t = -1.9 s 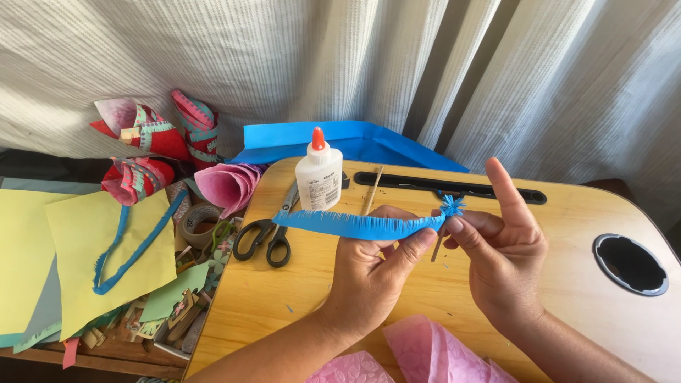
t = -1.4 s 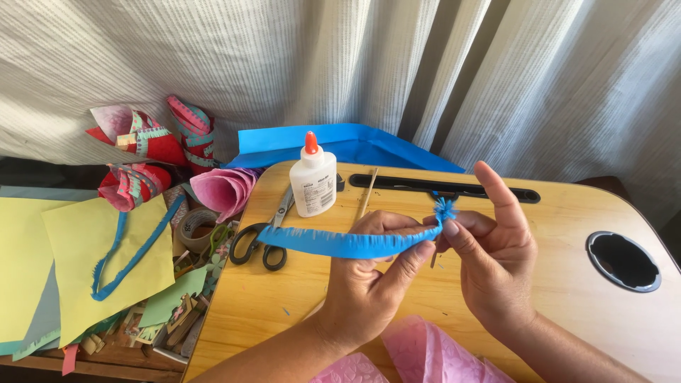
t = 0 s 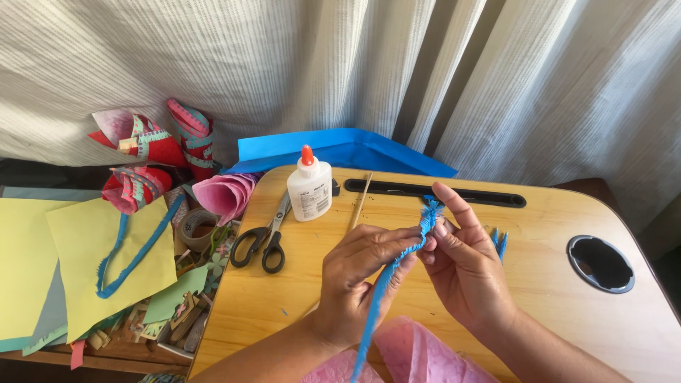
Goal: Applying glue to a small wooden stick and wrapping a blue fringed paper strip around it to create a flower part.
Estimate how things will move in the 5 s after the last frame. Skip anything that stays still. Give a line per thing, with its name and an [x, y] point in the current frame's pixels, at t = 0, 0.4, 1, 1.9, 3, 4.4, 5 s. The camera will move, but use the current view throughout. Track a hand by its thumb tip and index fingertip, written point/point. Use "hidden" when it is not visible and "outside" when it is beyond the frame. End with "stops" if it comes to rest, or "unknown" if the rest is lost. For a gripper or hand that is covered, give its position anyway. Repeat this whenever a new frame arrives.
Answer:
blue fringed paper strip on a small wooden stick: [387, 272] [410, 290] [405, 291] [398, 289] [388, 280] [415, 286] [395, 281]
left hand: [417, 255]/[422, 241] [421, 276]/[431, 253] [422, 274]/[431, 254] [418, 270]/[427, 250] [426, 265]/[416, 269] [419, 264]/[431, 278] [427, 265]/[400, 279]
right hand: [438, 225]/[436, 186] [434, 234]/[441, 187] [436, 243]/[452, 189] [435, 240]/[451, 179] [436, 244]/[450, 183] [436, 244]/[453, 169] [438, 240]/[450, 176]

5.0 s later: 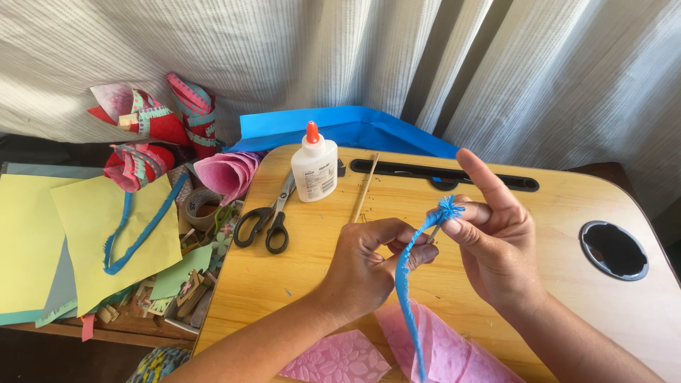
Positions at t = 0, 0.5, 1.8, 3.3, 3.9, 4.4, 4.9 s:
blue fringed paper strip on a small wooden stick: [403, 266] [405, 269] [439, 255] [419, 254] [432, 257] [441, 255] [426, 262]
left hand: [437, 250]/[408, 263] [429, 253]/[427, 261] [436, 252]/[437, 254] [425, 240]/[432, 243] [431, 245]/[437, 249] [431, 244]/[439, 245] [425, 241]/[431, 244]

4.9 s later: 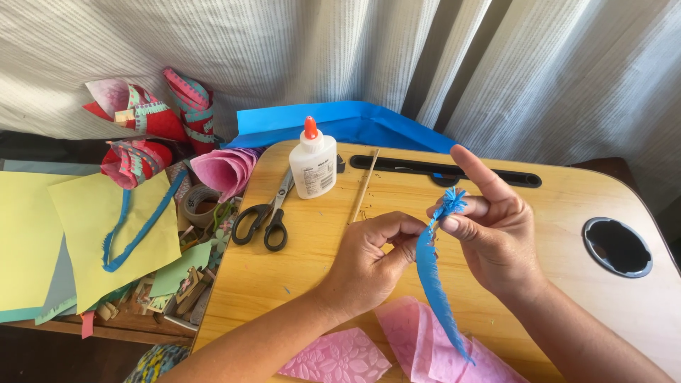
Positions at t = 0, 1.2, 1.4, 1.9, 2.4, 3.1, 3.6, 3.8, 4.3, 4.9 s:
blue fringed paper strip on a small wooden stick: [427, 260] [425, 266] [424, 266] [448, 252] [439, 262] [449, 240] [442, 241] [439, 236] [423, 248] [433, 254]
left hand: [426, 238]/[432, 242] [428, 242]/[430, 242] [426, 237]/[428, 240] [432, 244]/[432, 246] [434, 247]/[437, 244] [415, 294]/[430, 291] [283, 372]/[303, 378] [381, 255]/[381, 263] [424, 229]/[422, 236] [430, 238]/[431, 243]
right hand: [446, 223]/[459, 153] [445, 225]/[472, 145] [446, 224]/[461, 150] [453, 231]/[452, 150] [445, 226]/[463, 149] [453, 206]/[473, 139] [445, 206]/[468, 141] [447, 201]/[472, 138] [434, 214]/[464, 156] [439, 225]/[452, 155]

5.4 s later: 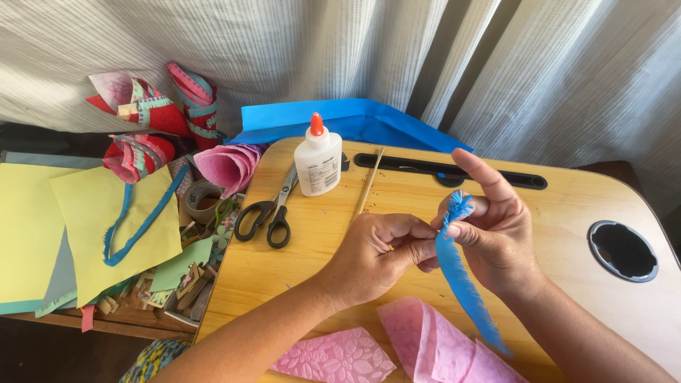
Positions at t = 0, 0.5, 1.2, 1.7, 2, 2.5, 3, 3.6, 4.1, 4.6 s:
blue fringed paper strip on a small wooden stick: [449, 260] [430, 260] [450, 255] [419, 266] [437, 264] [448, 260] [414, 266] [445, 257] [452, 263] [419, 266]
left hand: [441, 242]/[445, 250] [430, 234]/[428, 240] [437, 240]/[438, 244] [427, 237]/[432, 241] [433, 238]/[434, 241] [436, 239]/[438, 249] [428, 237]/[428, 243] [435, 240]/[437, 246] [436, 247]/[438, 256] [426, 235]/[429, 245]
right hand: [448, 232]/[458, 153] [441, 220]/[462, 155] [450, 225]/[454, 156] [438, 223]/[462, 157] [442, 225]/[457, 153] [448, 227]/[458, 153] [438, 222]/[465, 151] [444, 226]/[454, 154] [453, 231]/[445, 157] [438, 225]/[457, 154]

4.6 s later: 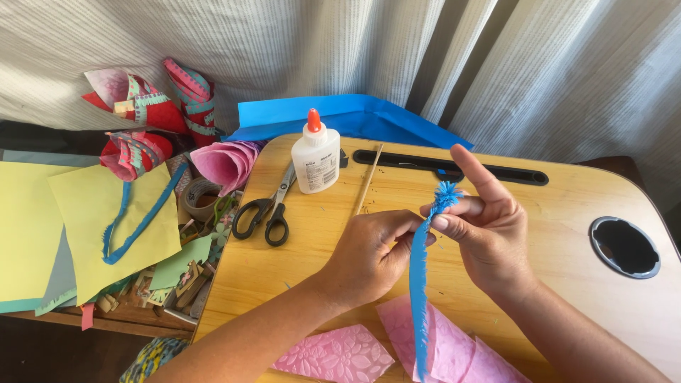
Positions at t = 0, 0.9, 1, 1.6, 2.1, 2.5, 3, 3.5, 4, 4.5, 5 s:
blue fringed paper strip on a small wooden stick: [418, 264] [443, 273] [416, 271] [394, 215] [386, 260] [383, 246] [383, 217] [403, 219] [391, 258] [391, 259] [391, 265]
left hand: [426, 232]/[428, 242] [435, 245]/[435, 256] [428, 237]/[434, 247] [432, 238]/[432, 249] [432, 244]/[449, 233] [428, 230]/[424, 237] [431, 233]/[444, 204] [437, 240]/[456, 210] [439, 239]/[442, 246] [438, 241]/[436, 247] [432, 229]/[440, 246]
right hand: [437, 222]/[457, 150] [443, 229]/[447, 155] [441, 224]/[453, 153] [442, 221]/[457, 153] [443, 228]/[448, 156] [432, 222]/[456, 165] [440, 223]/[472, 160] [442, 227]/[469, 159] [443, 226]/[468, 160] [438, 237]/[455, 165] [443, 238]/[447, 164]

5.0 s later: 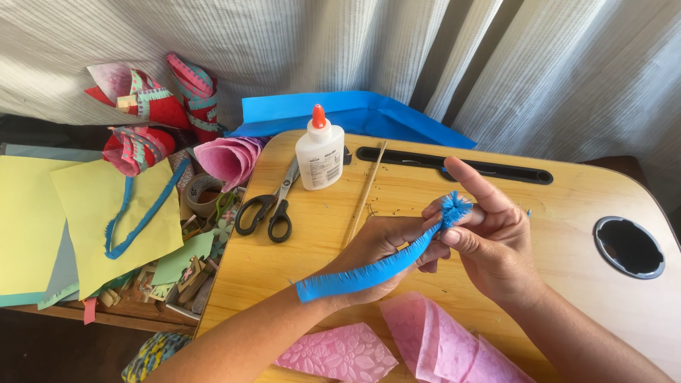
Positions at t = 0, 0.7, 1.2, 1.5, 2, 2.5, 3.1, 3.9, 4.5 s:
blue fringed paper strip on a small wooden stick: [396, 263] [429, 288] [393, 247] [395, 241] [402, 256] [414, 277] [397, 256] [407, 266] [405, 257]
left hand: [438, 227]/[446, 244] [439, 253]/[462, 247] [446, 238]/[421, 241] [443, 239]/[420, 252] [436, 240]/[433, 257] [439, 243]/[452, 244] [445, 244]/[452, 234] [441, 240]/[454, 238] [442, 243]/[443, 239]
right hand: [448, 237]/[454, 162] [452, 240]/[439, 167] [442, 222]/[474, 160] [443, 221]/[478, 160] [447, 230]/[459, 154] [453, 239]/[448, 160] [445, 228]/[464, 152] [448, 224]/[442, 158] [442, 222]/[447, 155]

